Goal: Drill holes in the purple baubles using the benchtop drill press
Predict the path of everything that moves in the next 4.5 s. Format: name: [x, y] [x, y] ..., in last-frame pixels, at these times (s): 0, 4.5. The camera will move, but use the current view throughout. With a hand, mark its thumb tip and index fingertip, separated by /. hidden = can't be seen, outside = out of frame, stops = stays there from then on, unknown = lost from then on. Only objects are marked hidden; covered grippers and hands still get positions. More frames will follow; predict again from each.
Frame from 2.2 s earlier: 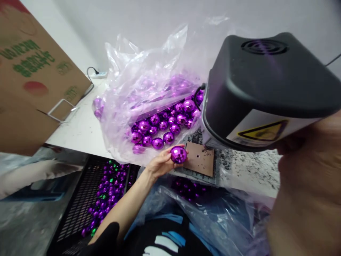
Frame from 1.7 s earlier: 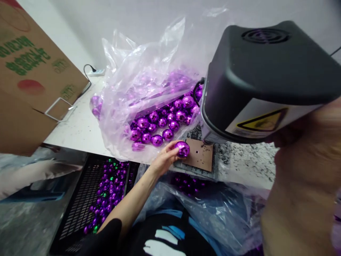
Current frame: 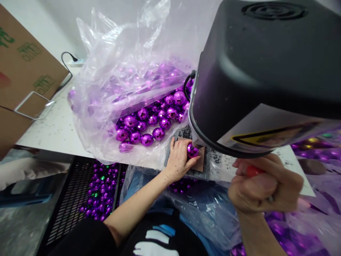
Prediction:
purple faceted bauble: [147, 140] [188, 147]
drill press lever with red knob: [256, 174] [324, 105]
right hand: [250, 169]/[241, 157] outside/[315, 99]

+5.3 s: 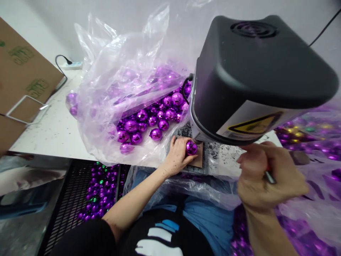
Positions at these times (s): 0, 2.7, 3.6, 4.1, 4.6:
purple faceted bauble: hidden hidden [181, 146] [191, 146] [191, 147]
drill press lever with red knob: [262, 165] hidden [290, 94] [290, 94] hidden
clear plastic collecting bag: [194, 191] hidden [195, 207] stops
left hand: [196, 155]/[193, 141] [184, 98]/[181, 95] [186, 153]/[182, 137] [195, 154]/[192, 139] [195, 155]/[193, 140]

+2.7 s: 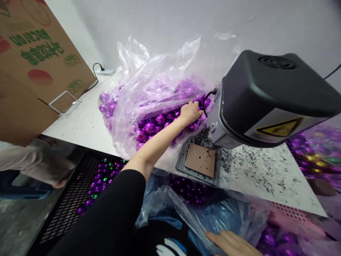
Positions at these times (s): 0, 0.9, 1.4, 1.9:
purple faceted bauble: hidden [195, 153] [204, 154] [204, 156]
left hand: [202, 109]/[198, 106] [199, 160]/[196, 145] [207, 163]/[205, 147] [208, 164]/[206, 149]

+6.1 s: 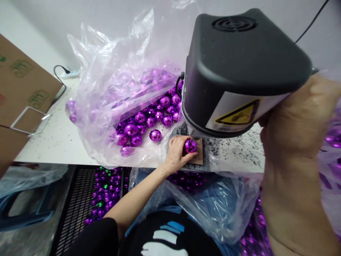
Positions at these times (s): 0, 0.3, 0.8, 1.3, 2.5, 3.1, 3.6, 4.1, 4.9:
purple faceted bauble: [156, 136] [156, 136] [156, 136] [156, 136] [155, 133] [171, 146] [188, 147] [190, 146] [191, 146]
drill press lever with red knob: [290, 103] [259, 145] [246, 155] [233, 154] [275, 120] [278, 108] [281, 96] [288, 111] [250, 154]
left hand: [197, 153]/[191, 139] [195, 152]/[191, 140] [196, 153]/[192, 140] [196, 151]/[192, 140] [155, 138]/[158, 127] [172, 144]/[174, 137] [194, 153]/[190, 140] stops
right hand: [295, 64]/[258, 101] [262, 132]/[245, 136] [244, 150]/[233, 143] [234, 153]/[228, 146] [311, 72]/[260, 101] unknown

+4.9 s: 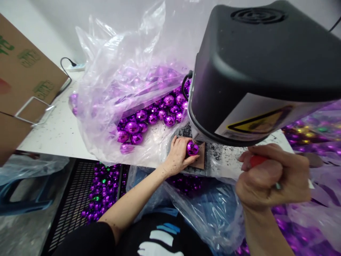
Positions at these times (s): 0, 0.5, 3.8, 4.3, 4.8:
drill press lever with red knob: [258, 163] [247, 163] hidden [301, 97] [308, 112]
right hand: [256, 156]/[246, 147] [251, 162]/[237, 152] unknown

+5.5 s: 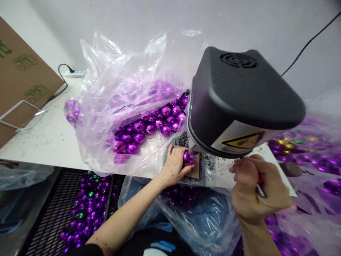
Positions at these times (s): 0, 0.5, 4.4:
drill press lever with red knob: [246, 169] [236, 172] hidden
right hand: [238, 163]/[237, 164] [226, 168]/[224, 162] unknown

